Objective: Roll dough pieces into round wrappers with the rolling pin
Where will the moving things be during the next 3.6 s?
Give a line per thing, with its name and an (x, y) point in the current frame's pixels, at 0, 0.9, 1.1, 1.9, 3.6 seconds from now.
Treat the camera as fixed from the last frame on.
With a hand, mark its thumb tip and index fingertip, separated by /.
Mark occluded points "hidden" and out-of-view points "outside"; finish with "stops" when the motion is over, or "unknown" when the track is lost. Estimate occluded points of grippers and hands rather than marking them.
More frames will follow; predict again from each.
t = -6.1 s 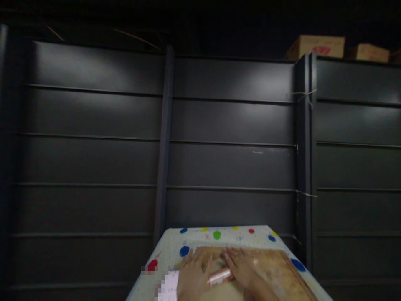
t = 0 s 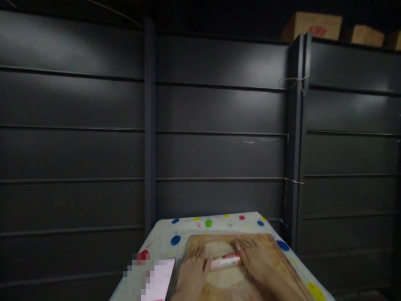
wooden rolling pin with red and white label: (223, 263) (227, 276) (226, 276) (226, 280) (222, 263)
left hand: (206, 257)/(206, 252) (211, 293)/(210, 274) (211, 290)/(211, 265) outside/(212, 273) (209, 260)/(207, 250)
right hand: (239, 253)/(232, 246) (255, 285)/(242, 267) (251, 279)/(240, 264) (251, 294)/(241, 269) (237, 254)/(233, 246)

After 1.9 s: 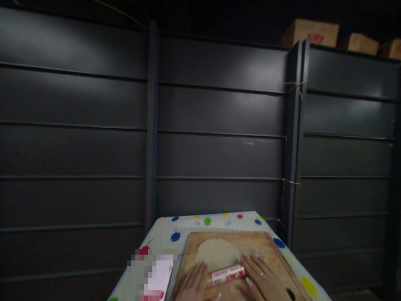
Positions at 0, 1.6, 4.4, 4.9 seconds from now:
wooden rolling pin with red and white label: (225, 274) (221, 259) (245, 230) (245, 230)
left hand: (214, 295)/(211, 268) (209, 256)/(207, 247) (235, 270)/(233, 266) (232, 265)/(232, 267)
right hand: (248, 286)/(240, 264) (236, 250)/(231, 244) (259, 252)/(256, 238) (260, 250)/(257, 238)

